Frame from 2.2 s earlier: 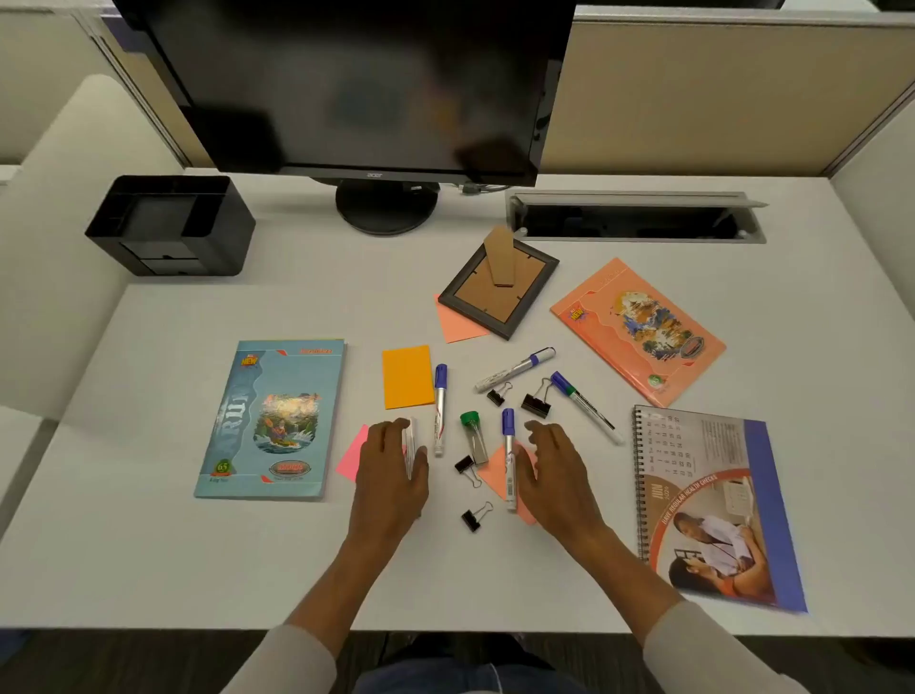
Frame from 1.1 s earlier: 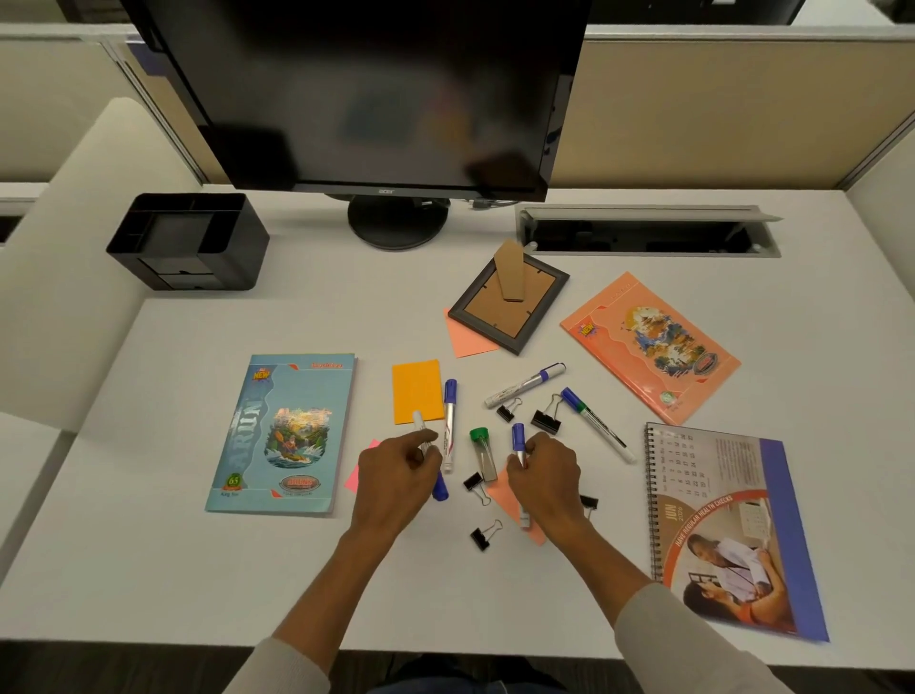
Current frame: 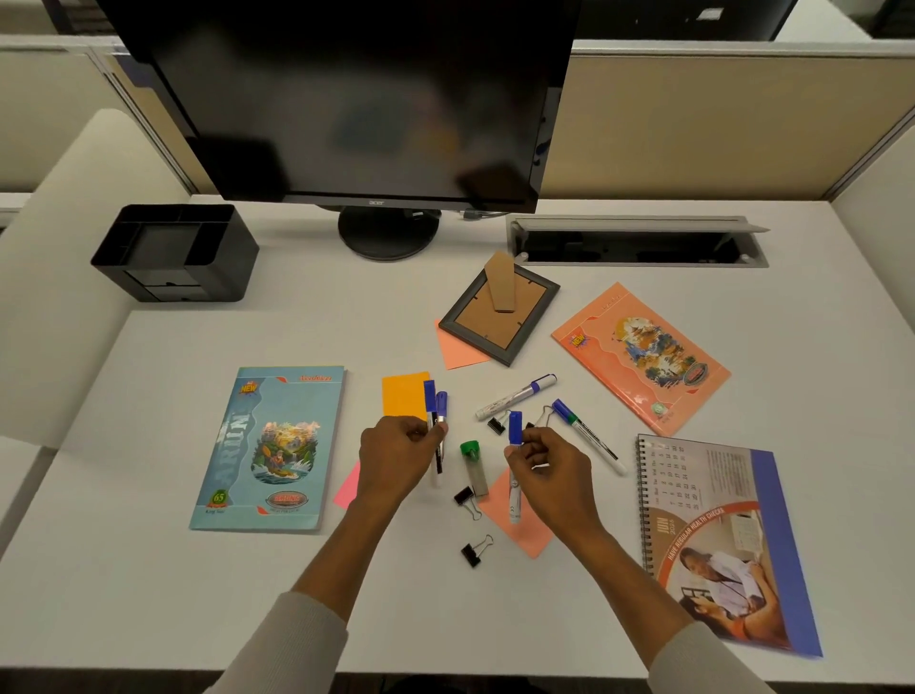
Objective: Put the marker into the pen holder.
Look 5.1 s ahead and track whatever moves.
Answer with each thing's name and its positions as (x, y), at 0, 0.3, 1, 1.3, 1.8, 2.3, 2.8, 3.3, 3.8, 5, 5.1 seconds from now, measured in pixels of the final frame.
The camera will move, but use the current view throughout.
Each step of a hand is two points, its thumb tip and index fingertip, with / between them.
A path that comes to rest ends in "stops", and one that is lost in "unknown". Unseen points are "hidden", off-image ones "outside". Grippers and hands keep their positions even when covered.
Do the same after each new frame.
blue-capped marker with black and white barrel: (433, 425) (435, 424) (439, 421) (441, 417) (413, 412) (351, 384) (274, 343) (160, 272) (52, 202) (97, 250) (98, 251)
blue-capped white marker: (442, 429) (439, 435) (447, 425) (454, 418) (428, 412) (368, 386) (293, 342) (241, 281) (153, 207) (113, 234) (117, 242)
blue-capped white marker: (515, 467) (524, 472) (541, 463) (546, 439) (461, 408) (375, 380) (297, 332) (239, 270) (153, 201) (115, 222) (115, 224)
left hand: (442, 419)/(434, 439) (447, 426)/(432, 441) (452, 420)/(437, 419) (458, 413)/(457, 417) (431, 407)/(431, 396) (359, 378)/(367, 373) (277, 335)/(278, 325) (161, 263)/(146, 257) (55, 198)/outside (104, 252)/(77, 233) (106, 254)/(77, 235)
right hand: (510, 446)/(517, 441) (518, 452)/(523, 445) (536, 441)/(538, 434) (539, 422)/(536, 415) (454, 381)/(438, 379) (368, 362)/(352, 357) (282, 327)/(275, 318) (221, 263)/(208, 248) (129, 193)/(123, 174) (103, 236)/(99, 225) (106, 235)/(100, 220)

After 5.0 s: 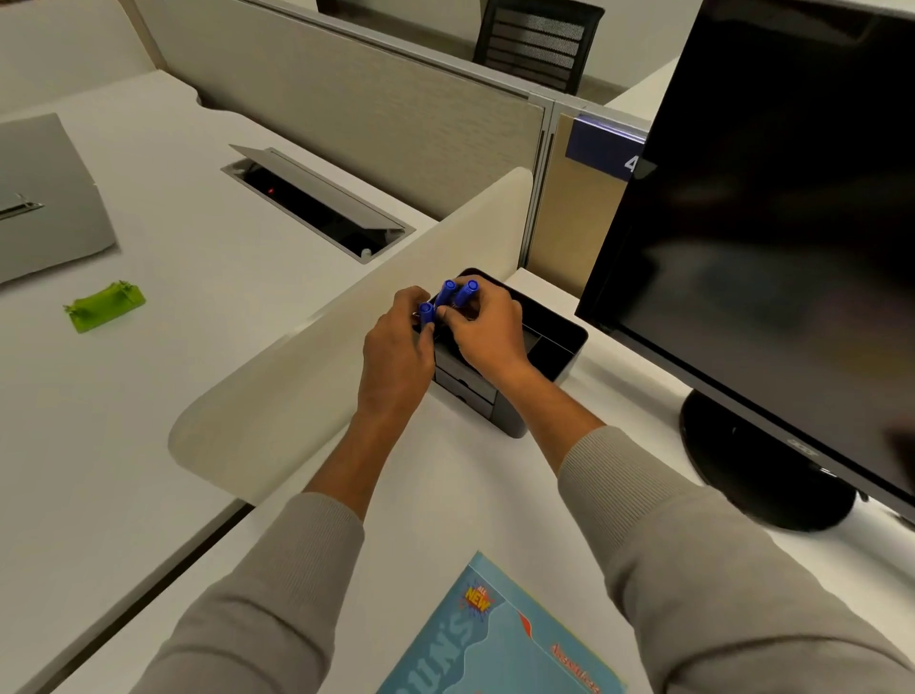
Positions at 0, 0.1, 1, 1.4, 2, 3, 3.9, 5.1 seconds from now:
blue-capped white marker: (443, 296) (441, 315) stops
blue-capped white marker: (462, 298) (460, 300) (434, 297) stops
white marker with blue band and clip: outside outside outside outside outside outside outside (551, 322)
blue-capped marker with green band: outside outside outside outside outside outside outside (570, 324)
left hand: (431, 326)/(423, 295) (432, 329)/(422, 297) (569, 539)/(541, 490) outside outside outside outside (520, 481)/(487, 436)
right hand: (442, 309)/(446, 294) (446, 309)/(450, 289) (639, 531)/(634, 510) outside outside outside outside (564, 304)/(575, 293)

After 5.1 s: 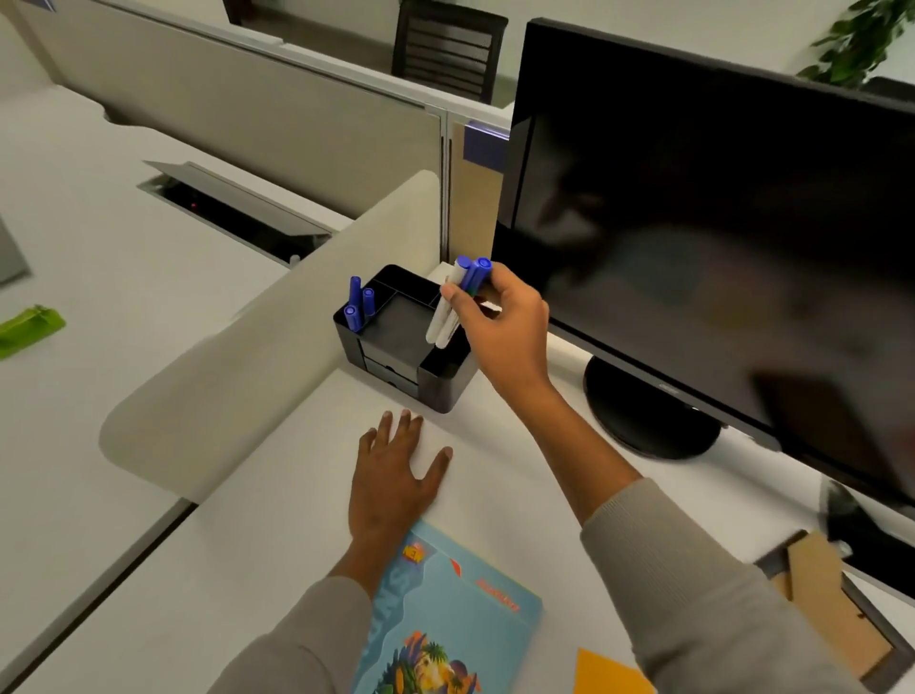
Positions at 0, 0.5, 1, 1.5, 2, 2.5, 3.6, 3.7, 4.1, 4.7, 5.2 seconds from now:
white marker with blue band and clip: (446, 302) (391, 263) (392, 281) stops
blue-capped marker with green band: (463, 302) (410, 256) (400, 292) (382, 292) stops
left hand: (444, 447)/(415, 412) (445, 444)/(415, 410) (445, 446)/(415, 410) (445, 446)/(414, 410) (445, 446)/(415, 414) (440, 450)/(416, 420) outside outside outside outside outside
right hand: (449, 285)/(460, 275) (392, 255)/(403, 251) (393, 281)/(401, 279) (398, 307)/(402, 272) (473, 345)/(475, 333) (647, 514)/(644, 501) outside outside outside outside outside

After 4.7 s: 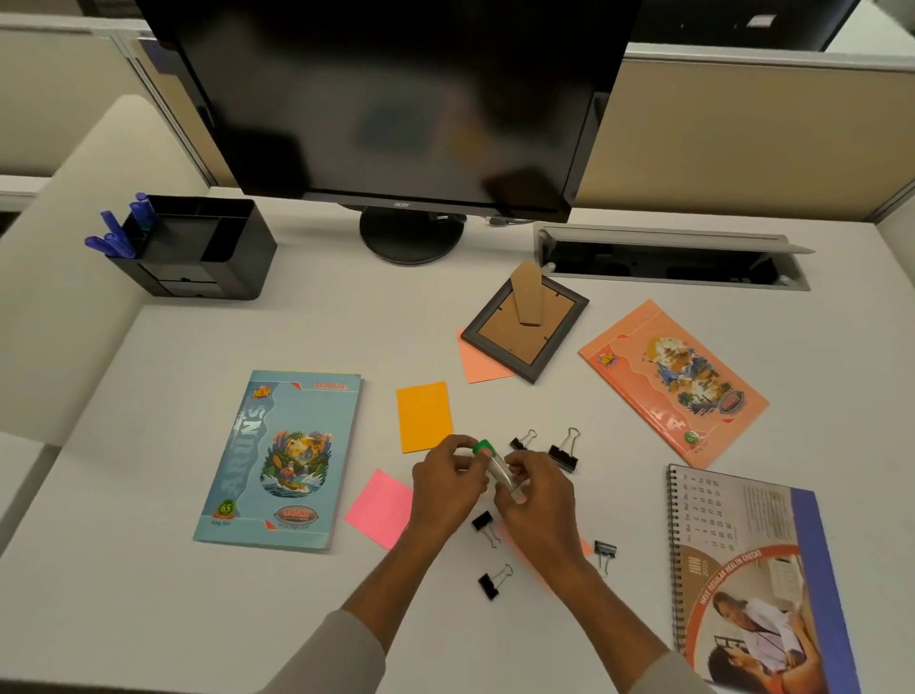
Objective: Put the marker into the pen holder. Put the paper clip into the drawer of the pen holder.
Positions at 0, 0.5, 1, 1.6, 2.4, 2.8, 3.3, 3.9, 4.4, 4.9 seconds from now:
clear tube with green cap: (500, 471) (436, 388) (376, 341) (304, 290) (165, 233) (170, 243) stops
left hand: (488, 449)/(480, 445) (417, 377)/(412, 370) (339, 344)/(346, 334) (233, 354)/(228, 342) (234, 350)/(232, 340) (236, 349)/(230, 341) (236, 348)/(230, 339) (240, 352)/(231, 343) (264, 320)/(266, 330) (451, 412)/(445, 401)
right hand: (501, 488)/(504, 465) (453, 408)/(459, 385) (394, 354)/(396, 338) (322, 299)/(327, 284) (181, 238)/(187, 232) (186, 249)/(193, 243) (196, 250)/(208, 236) (326, 292)/(340, 286) (458, 351)/(464, 347) (511, 445)/(519, 435)

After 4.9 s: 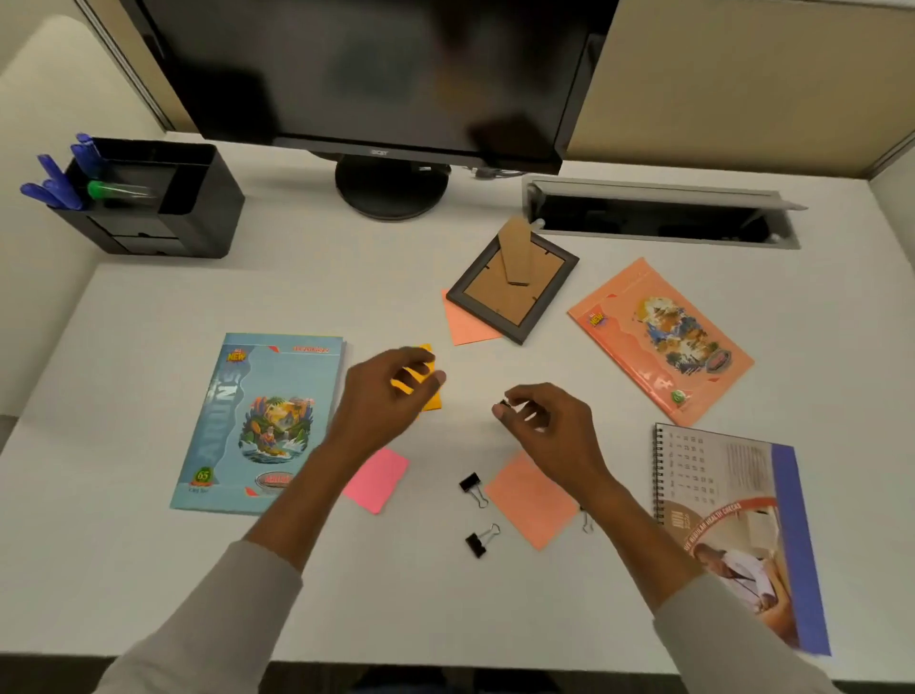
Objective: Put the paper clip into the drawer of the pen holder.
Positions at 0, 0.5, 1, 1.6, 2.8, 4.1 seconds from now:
black binder clip: (472, 486) (472, 486) (467, 487) (484, 436) (511, 423) (508, 428)
black binder clip: (479, 542) (479, 542) (481, 536) (559, 440) stops
black binder clip: (588, 518) (588, 518) (588, 518) (588, 518) (588, 505) (528, 428)
left hand: (438, 375)/(431, 363) (468, 495)/(477, 457) (466, 493)/(479, 473) (491, 447)/(485, 424) (513, 426)/(495, 402) (524, 439)/(504, 382)
right hand: (500, 408)/(508, 397) (468, 558)/(469, 502) (481, 539)/(475, 525) (555, 449)/(557, 429) (590, 483)/(588, 482) (544, 449)/(571, 409)

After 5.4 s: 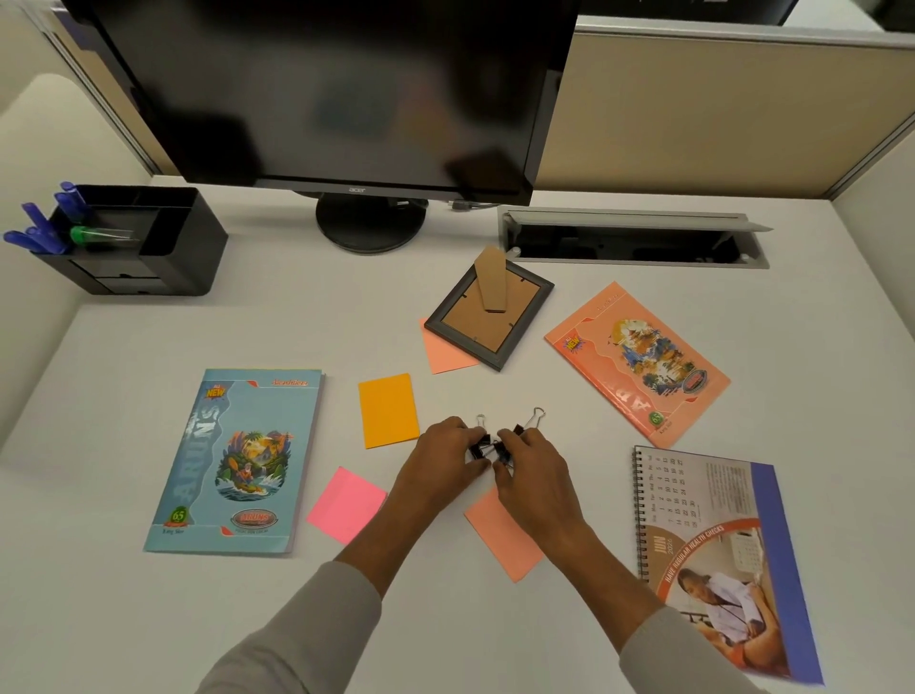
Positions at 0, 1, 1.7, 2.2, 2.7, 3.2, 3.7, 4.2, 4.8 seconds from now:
black binder clip: (479, 451) (464, 458) (460, 438) (441, 417) (382, 385) (301, 363) (254, 341) (238, 341) (254, 339)
black binder clip: (505, 454) (496, 446) (489, 446) (463, 427) (384, 396) (304, 365) (255, 343) (239, 342) (255, 340)
small black binder clip: (482, 436) (462, 446) (456, 436) (439, 419) (367, 390) (300, 364) (252, 341) (237, 341) (252, 339)
black binder clip: (497, 452) (493, 446) (488, 449) (462, 428) (384, 397) (305, 367) (257, 345) (241, 346) (257, 343)
left hand: (488, 456)/(487, 436) (479, 467)/(464, 443) (457, 442)/(459, 436) (448, 414)/(449, 404) (384, 391)/(390, 379) (299, 369)/(293, 350) (239, 342)/(224, 324) (124, 273)/(130, 280) (88, 273)/(130, 274)
right hand: (502, 458)/(498, 442) (491, 451)/(488, 433) (490, 443)/(489, 433) (462, 413)/(448, 405) (393, 381)/(380, 380) (315, 366)/(303, 361) (261, 346)/(252, 338) (244, 341)/(234, 334) (256, 339)/(252, 332)

